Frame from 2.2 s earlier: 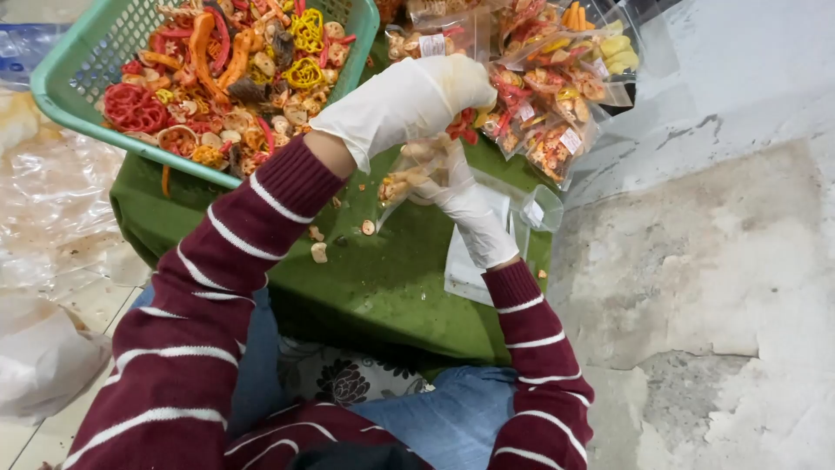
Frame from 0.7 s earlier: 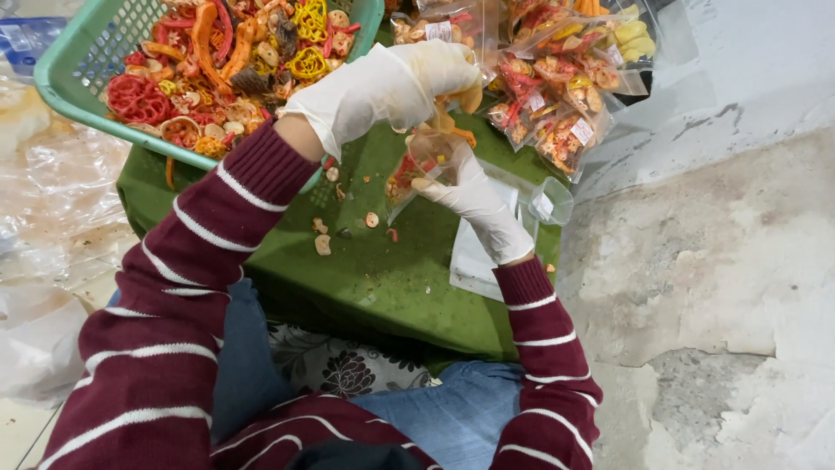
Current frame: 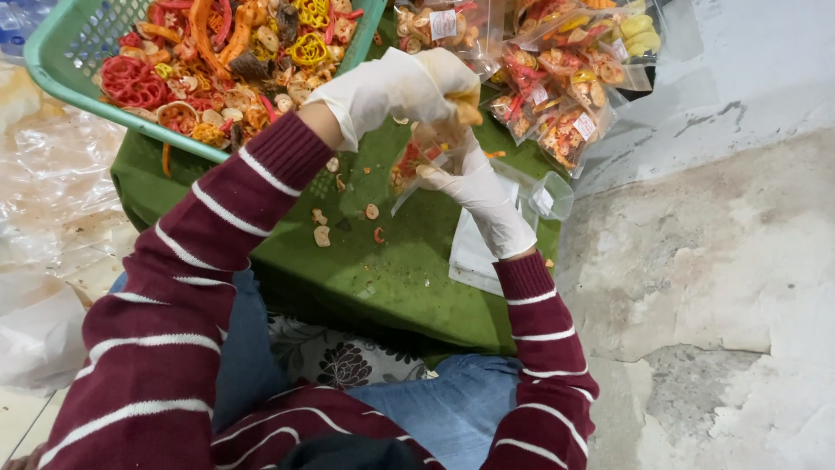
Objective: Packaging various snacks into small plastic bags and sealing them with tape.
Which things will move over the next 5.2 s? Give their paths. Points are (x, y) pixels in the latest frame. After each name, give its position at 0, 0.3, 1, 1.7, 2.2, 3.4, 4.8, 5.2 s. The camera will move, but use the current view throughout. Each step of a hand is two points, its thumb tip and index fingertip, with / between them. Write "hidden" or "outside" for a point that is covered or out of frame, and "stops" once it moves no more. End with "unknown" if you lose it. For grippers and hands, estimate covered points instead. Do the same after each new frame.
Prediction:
small clear zip bag of mixed snacks: (420, 159) (426, 157) (434, 137) (426, 133) (461, 75) (458, 138) (461, 164) (461, 171)
small orange snack stick: (494, 154) (494, 154) (494, 154) (494, 154) (494, 154) (523, 116) hidden hidden
left hand: (454, 117)/(464, 117) (440, 106)/(451, 110) (424, 89)/(438, 89) (458, 91)/(459, 85) (449, 62)/(447, 44) (473, 104)/(473, 94) (496, 111)/(501, 106) (493, 111)/(500, 104)
right hand: (424, 175)/(434, 120) (432, 173)/(442, 115) (454, 142)/(476, 104) (462, 108)/(476, 106) (507, 145)/(581, 66) (556, 112)/(549, 100) (505, 148)/(498, 130) (506, 147)/(499, 134)

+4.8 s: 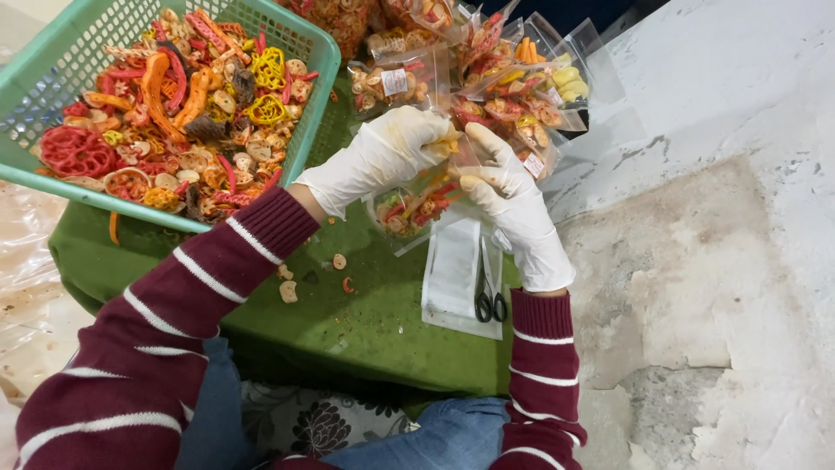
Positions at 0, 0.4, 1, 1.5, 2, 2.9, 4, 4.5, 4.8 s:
small clear zip bag of mixed snacks: (420, 201) (420, 207) (414, 208) (436, 166) (434, 176) (361, 182) (358, 185) stops
left hand: (447, 151)/(451, 146) (444, 152)/(450, 144) (448, 160)/(452, 151) (435, 122)/(437, 110) (445, 136)/(449, 126) (232, 104)/(232, 12) (269, 61)/(275, 51) (286, 86)/(298, 70) (304, 100)/(293, 86)
right hand: (458, 184)/(450, 169) (459, 183)/(451, 172) (448, 196)/(441, 189) (488, 172)/(521, 125) (478, 155)/(483, 158) (404, 177)/(411, 180) (403, 181)/(404, 182) (395, 179)/(397, 178) (394, 174)/(394, 180)

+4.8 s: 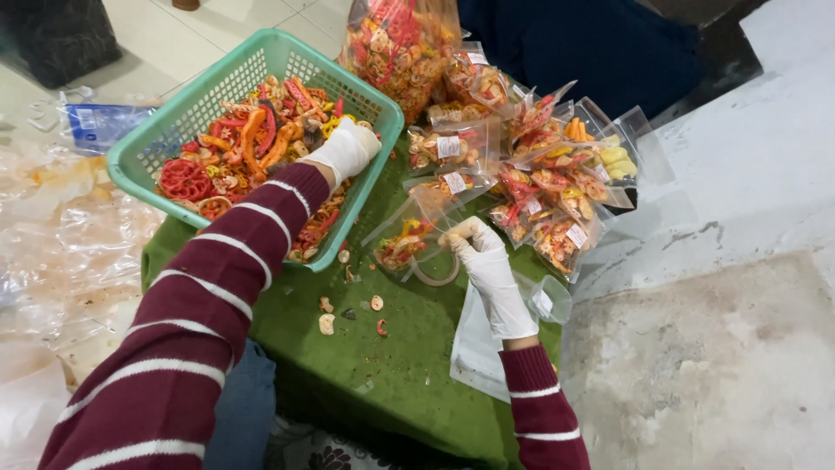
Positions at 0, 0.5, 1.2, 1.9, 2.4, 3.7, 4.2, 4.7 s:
small clear zip bag of mixed snacks: (408, 238) (407, 240) (413, 244) (410, 244) (410, 242) (408, 245) (411, 242) (423, 248)
left hand: (372, 163)/(364, 151) (368, 131)/(370, 133) (460, 216)/(448, 206) (450, 204)/(430, 203) (341, 175)/(339, 162) (450, 206)/(447, 189) (427, 198)/(432, 185) (422, 230)/(428, 224)

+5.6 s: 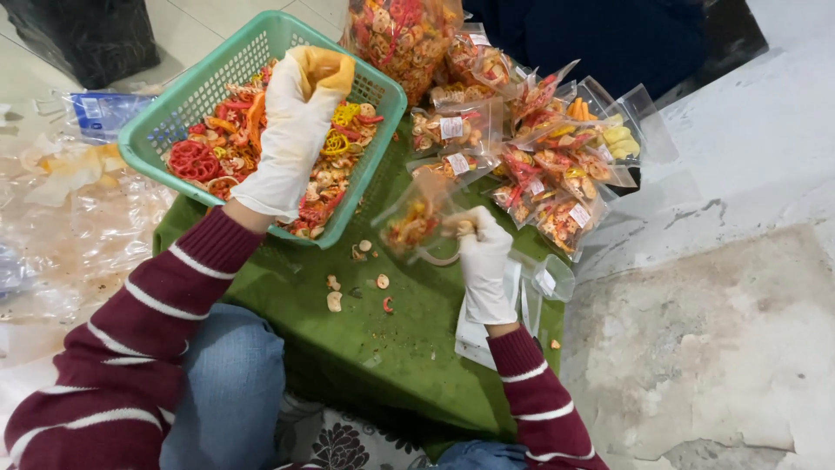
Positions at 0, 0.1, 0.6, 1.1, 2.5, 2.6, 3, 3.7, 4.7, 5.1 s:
small clear zip bag of mixed snacks: (416, 219) (421, 226) (424, 211) (418, 221) (418, 228) (419, 229) (415, 232) stops
left hand: (347, 73)/(341, 67) (336, 61)/(331, 60) (332, 129)/(323, 121) (321, 214)/(325, 195) (331, 152)/(344, 147) (346, 144)/(368, 151) (480, 163)/(491, 153) (444, 200)/(460, 203) (436, 205)/(451, 197) (437, 209)/(446, 197)
right hand: (463, 227)/(450, 224) (465, 225)/(454, 221) (466, 225)/(455, 219) (465, 220)/(447, 224) (469, 219)/(454, 227) (468, 221)/(459, 224) (465, 225)/(451, 232) (458, 226)/(448, 229) (452, 226)/(445, 223) (452, 215)/(468, 193)

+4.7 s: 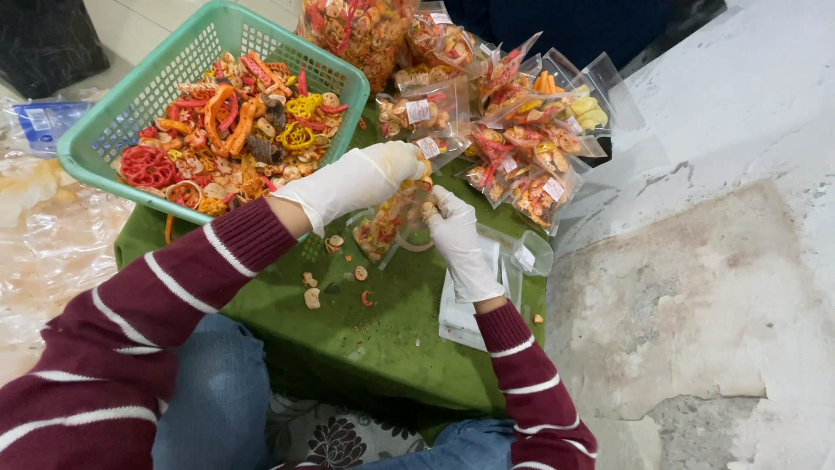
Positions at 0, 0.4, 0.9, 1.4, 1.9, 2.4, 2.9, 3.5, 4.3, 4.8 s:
small clear zip bag of mixed snacks: (390, 219) (390, 220) (387, 223) (388, 228) (389, 228) (405, 219) (401, 221) (386, 216) (390, 202) (398, 213)
left hand: (405, 186)/(421, 177) (407, 190)/(416, 177) (412, 190)/(426, 188) (416, 197)/(422, 198) (391, 204)/(411, 199) (415, 217)/(411, 221) (420, 220)/(417, 216) (374, 187)/(382, 186) (393, 188)/(380, 152) (387, 192)/(360, 123)
right hand: (423, 206)/(416, 203) (421, 195)/(436, 171) (412, 203)/(417, 190) (417, 207)/(422, 207) (412, 215)/(420, 209) (457, 192)/(418, 163) (439, 191)/(411, 179) (412, 214)/(425, 197) (428, 203)/(425, 206) (441, 206)/(432, 206)

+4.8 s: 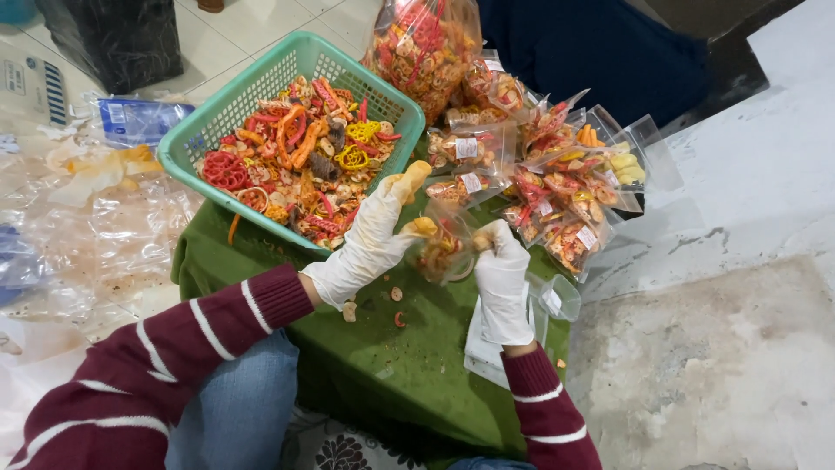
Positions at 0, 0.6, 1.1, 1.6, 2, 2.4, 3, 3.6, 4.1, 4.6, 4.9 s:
small clear zip bag of mixed snacks: (444, 244) (446, 229) (433, 243) (446, 253) (498, 254) (511, 236) (540, 202) (557, 207) (524, 203) (533, 213) (542, 218)
left hand: (438, 224)/(424, 160) (433, 222)/(419, 162) (435, 226)/(433, 188) (468, 224)/(466, 222) (510, 229)/(510, 215) (495, 242)/(494, 236) (504, 214)/(502, 199) (524, 218)/(518, 214) (531, 231)/(528, 181) (534, 253)/(534, 179) (536, 258)/(547, 193)
right hand: (482, 242)/(475, 241) (486, 243)/(477, 240) (468, 244)/(464, 245) (476, 234)/(482, 227) (536, 231)/(541, 231) (559, 221)/(565, 221) (537, 225)/(548, 233) (555, 231)/(566, 242) (519, 231)/(536, 227) (531, 227)/(543, 222) (551, 231)/(558, 232)

